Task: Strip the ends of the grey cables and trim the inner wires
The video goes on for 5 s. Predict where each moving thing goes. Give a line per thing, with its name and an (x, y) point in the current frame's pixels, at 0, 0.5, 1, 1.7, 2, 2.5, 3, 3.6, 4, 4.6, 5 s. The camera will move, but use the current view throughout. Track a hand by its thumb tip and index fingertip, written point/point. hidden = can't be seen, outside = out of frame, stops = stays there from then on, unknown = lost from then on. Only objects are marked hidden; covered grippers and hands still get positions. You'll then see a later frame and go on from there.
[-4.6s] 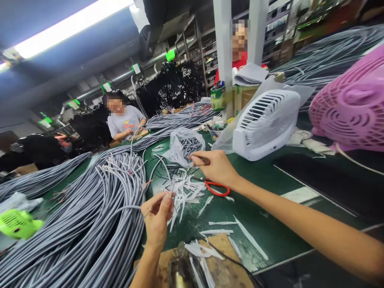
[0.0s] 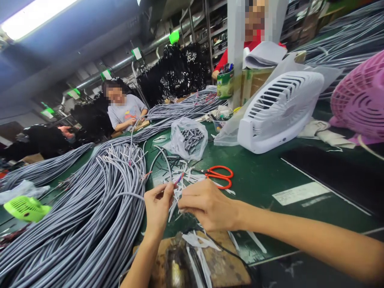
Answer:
thin metal pick: hidden (194, 175) (188, 188) (190, 185) (190, 180) (192, 179) (192, 180) (193, 181) (194, 178) (191, 199) (196, 208)
left hand: (173, 182)/(178, 193) (163, 182)/(169, 178) (171, 183)/(178, 181) (171, 180)/(162, 166) (156, 176)/(163, 164) (166, 181)/(168, 194) (176, 186)/(177, 180) (173, 183)/(177, 177) (166, 182)/(169, 180) (177, 185)/(179, 187) (166, 178)/(165, 177)
right hand: (186, 205)/(183, 216) (186, 179)/(188, 185) (177, 191)/(177, 193) (180, 194)/(174, 194) (182, 181)/(181, 187) (184, 178)/(186, 186) (186, 179)/(189, 188) (186, 180)/(189, 188) (187, 178)/(190, 188) (185, 196)/(190, 207) (202, 209)/(201, 207)

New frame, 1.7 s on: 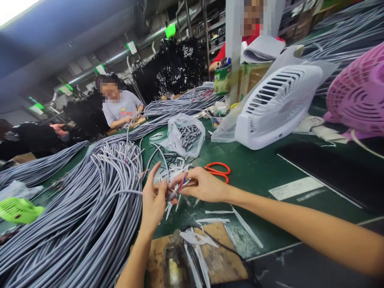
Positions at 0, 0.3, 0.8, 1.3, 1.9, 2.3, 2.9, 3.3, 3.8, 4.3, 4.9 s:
grey cable: (139, 193) (137, 192) (136, 192) (138, 191) (140, 191) (135, 192) (139, 194) (133, 191) (129, 192) (128, 197) (132, 198)
red-handled scissors: (216, 170) (216, 170) (216, 170) (216, 170) (216, 170) (216, 170) (216, 170) (216, 170) (201, 163) (179, 178) (182, 183)
thin metal pick: (187, 182) (187, 177) (189, 175) (190, 177) (190, 178) (191, 175) (188, 196) (194, 204) (187, 210) stops
left hand: (167, 178)/(159, 163) (152, 174)/(159, 161) (163, 179)/(165, 192) (173, 184)/(174, 177) (170, 181)/(174, 174) (163, 180)/(166, 177) (174, 182)/(176, 184) (163, 176)/(162, 175) (157, 177)/(158, 177) (159, 178)/(162, 183) (165, 181)/(168, 186)
right hand: (177, 191)/(171, 191) (179, 178)/(178, 184) (181, 175)/(183, 183) (183, 176)/(186, 185) (184, 177)/(186, 185) (184, 175)/(188, 185) (183, 194)/(188, 205) (199, 206)/(198, 203) (209, 164)/(205, 164) (182, 174)/(182, 170) (181, 175)/(193, 183)

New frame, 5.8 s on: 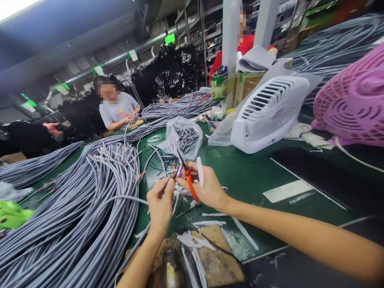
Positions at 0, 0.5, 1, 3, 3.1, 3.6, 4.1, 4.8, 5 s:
grey cable: (144, 202) (133, 198) (131, 194) outside outside outside (13, 287) (79, 209) (79, 209)
red-handled scissors: (188, 176) (185, 175) (184, 195) (205, 181) stops
left hand: (173, 179)/(175, 177) (164, 184)/(159, 185) (158, 192)/(165, 199) outside/(108, 277) outside/(107, 280) outside (33, 230)/(46, 236) outside outside
right hand: (174, 180)/(184, 180) (173, 183)/(188, 181) (171, 193)/(185, 194) (189, 207)/(187, 212) (188, 208)/(188, 212) (184, 215)/(188, 215) (186, 215)/(189, 215) (189, 209)/(189, 209) (185, 210)/(188, 212)

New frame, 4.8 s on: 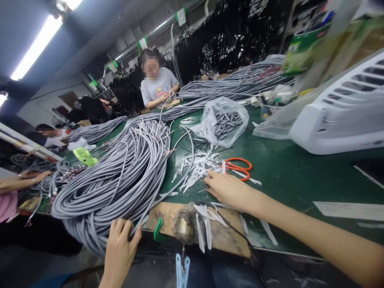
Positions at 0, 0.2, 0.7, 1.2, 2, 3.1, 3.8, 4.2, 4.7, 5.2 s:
grey cable: (137, 226) (153, 224) (184, 157) (209, 152) (194, 156) (202, 158) stops
thin metal pick: (203, 190) (203, 190) (217, 153) (237, 132) (220, 149) (230, 145) (217, 158) (214, 161) (216, 159) (215, 163)
left hand: (136, 228)/(140, 229) (144, 234)/(143, 246) (186, 154)/(185, 145) (215, 156)/(211, 151) (200, 154)/(198, 148) (204, 159)/(205, 153) (204, 160)/(206, 157) stops
right hand: (209, 186)/(210, 187) (206, 186)/(208, 189) (209, 152)/(208, 159) (218, 132)/(223, 141) (212, 146)/(211, 153) (218, 144)/(221, 159) (207, 154)/(209, 170) (210, 156)/(211, 167) (210, 154)/(216, 171) (210, 158)/(212, 171)

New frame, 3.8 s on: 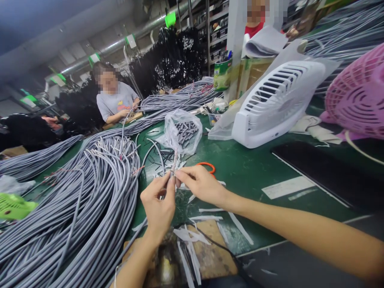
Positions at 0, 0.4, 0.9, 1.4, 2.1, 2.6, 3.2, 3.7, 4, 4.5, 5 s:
grey cable: (169, 181) (168, 179) (168, 178) (169, 181) (164, 181) (162, 181) (159, 175) (167, 179) (165, 177) (165, 178) (168, 176)
thin metal pick: (185, 174) (182, 180) (184, 177) (184, 182) (181, 182) (183, 180) stops
left hand: (173, 180)/(175, 174) (170, 178)/(173, 173) (168, 180)/(171, 176) (170, 181)/(173, 176) (165, 180)/(168, 173) (162, 181)/(165, 174) (162, 173)/(166, 172) (169, 180)/(172, 176) (165, 176)/(169, 175) (166, 176)/(172, 177) (169, 174)/(175, 176)
right hand: (174, 172)/(180, 189) (177, 175)/(181, 185) (177, 173)/(187, 189) (177, 177)/(183, 190) (176, 177)/(182, 190) (177, 177)/(182, 189) (176, 199)/(180, 210) (175, 172)/(185, 187) (172, 196)/(178, 207) (174, 173)/(184, 189) (173, 207)/(176, 212)

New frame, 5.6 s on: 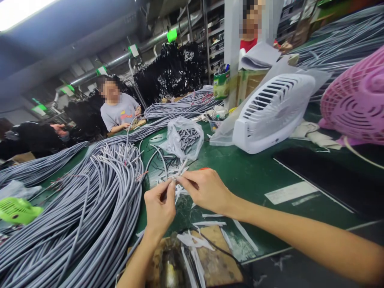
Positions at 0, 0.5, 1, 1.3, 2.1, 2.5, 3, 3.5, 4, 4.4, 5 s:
grey cable: (172, 184) (163, 183) (167, 188) (170, 185) (157, 181) (168, 182) (172, 185) (146, 176) (172, 183) (166, 181) (168, 181)
left hand: (174, 184)/(179, 188) (169, 175)/(167, 185) (173, 182)/(172, 191) (176, 180)/(173, 192) (162, 176)/(164, 176) (171, 183)/(173, 177) (174, 185)/(178, 181) (154, 174)/(156, 173) (177, 183)/(176, 178) (171, 179)/(168, 175) (174, 181)/(172, 182)

